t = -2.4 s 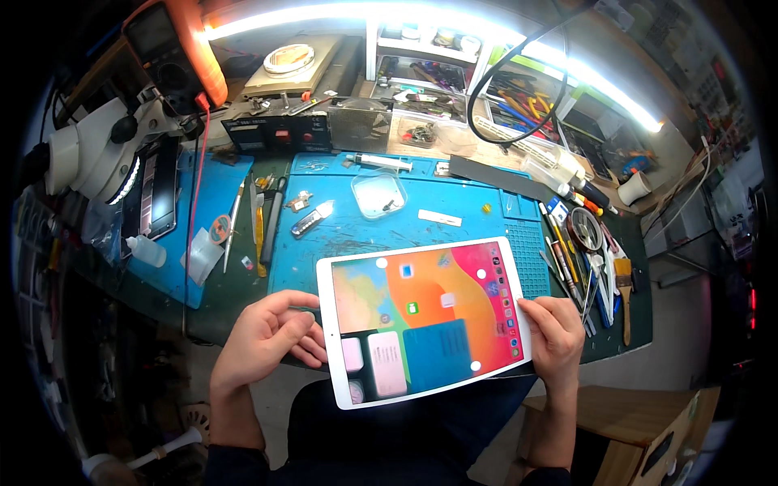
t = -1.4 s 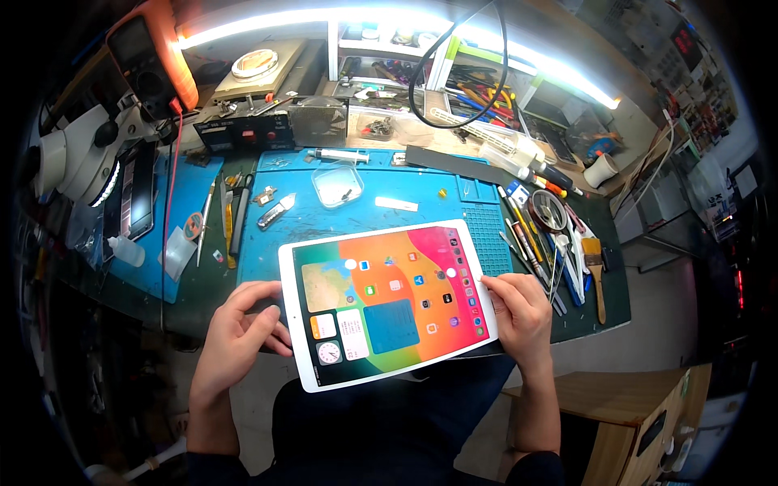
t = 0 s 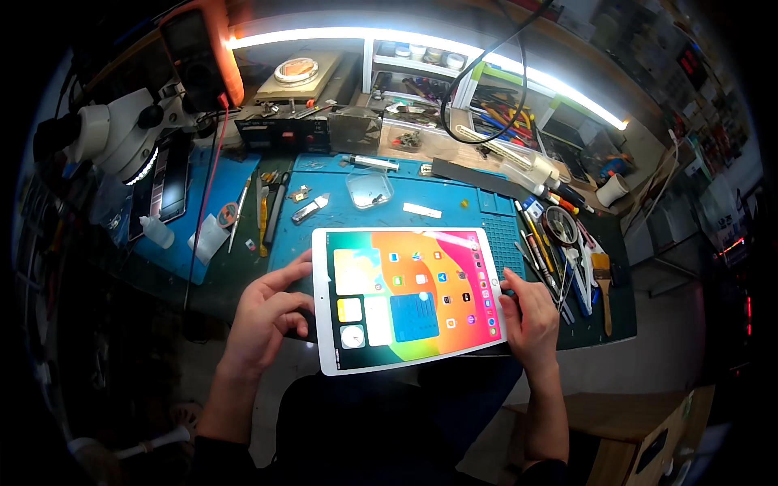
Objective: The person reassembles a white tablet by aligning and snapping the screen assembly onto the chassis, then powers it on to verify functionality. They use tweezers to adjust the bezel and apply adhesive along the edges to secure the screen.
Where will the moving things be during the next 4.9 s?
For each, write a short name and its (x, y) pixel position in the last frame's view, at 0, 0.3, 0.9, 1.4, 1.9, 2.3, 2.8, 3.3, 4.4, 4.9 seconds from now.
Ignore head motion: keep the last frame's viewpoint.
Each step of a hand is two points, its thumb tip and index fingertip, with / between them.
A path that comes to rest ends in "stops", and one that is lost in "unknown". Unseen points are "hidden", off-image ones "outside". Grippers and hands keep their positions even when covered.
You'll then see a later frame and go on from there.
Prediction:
left hand: (301, 297)/(317, 269) (297, 293)/(309, 259) (301, 296)/(315, 264) (299, 297)/(308, 268) (284, 310)/(286, 270) (285, 329)/(285, 282) (336, 367)/(326, 325) (272, 337)/(276, 319) (271, 309)/(249, 274) (393, 367)/(399, 336)
right hand: (507, 295)/(510, 272) (512, 267)/(513, 244) (511, 270)/(513, 243) (484, 328)/(498, 296) (503, 340)/(510, 318) outside (544, 315)/(553, 290) (572, 215)/(573, 201) (551, 91)/(559, 89) (544, 298)/(534, 284)

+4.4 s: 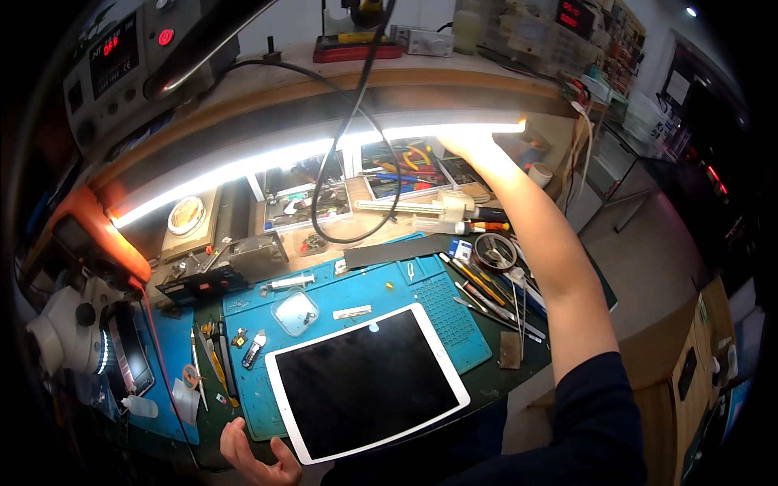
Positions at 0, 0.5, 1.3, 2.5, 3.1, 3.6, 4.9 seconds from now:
white and blue glue tube: hidden (526, 331) (500, 465) (513, 370) (495, 378) (500, 375) (501, 374)
left hand: (266, 443)/(231, 426) (387, 460)/(375, 441) (433, 456)/(448, 455) (263, 402)/(266, 396) (273, 415)/(279, 414) (271, 421)/(277, 420) (279, 419)/(280, 419)
right hand: (436, 115)/(443, 108) (498, 351)/(484, 338) outside/(461, 460) (493, 372)/(492, 329) (472, 381)/(469, 341) stops

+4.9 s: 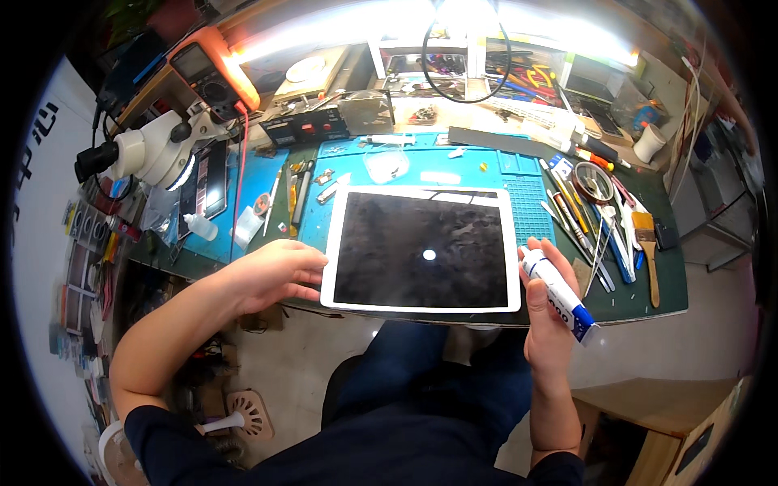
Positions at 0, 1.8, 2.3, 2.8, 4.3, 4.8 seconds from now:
white tablet: (421, 250) (417, 257) (418, 255) (415, 256) (407, 257) (424, 288)
white and blue glue tube: (559, 294) (565, 302) (564, 302) (564, 304) (549, 158) (484, 155)
left hand: (327, 258)/(329, 264) (339, 243)/(347, 245) (338, 249)/(344, 248) (329, 246)/(340, 245) (324, 260)/(324, 260) (339, 293)/(348, 289)
right hand: (532, 282)/(541, 245) (538, 292)/(537, 259) (541, 295)/(537, 260) (539, 297)/(539, 259) (526, 156)/(521, 157) (472, 171)/(460, 157)

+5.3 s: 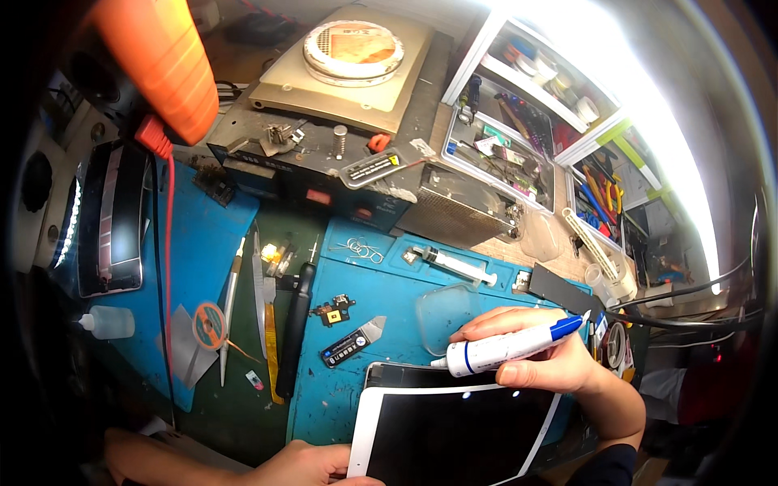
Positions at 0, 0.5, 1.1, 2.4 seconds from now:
white tablet: (452, 437) (448, 440) (450, 439) (431, 455)
white and blue glue tube: (511, 346) (507, 346) (463, 362) (447, 344)
left hand: (381, 485)/(374, 475) outside/(374, 478) outside/(382, 475) outside/(372, 476)
right hand: (496, 383)/(470, 335) (488, 390)/(462, 328) (439, 411)/(419, 350) (429, 375)/(431, 327)

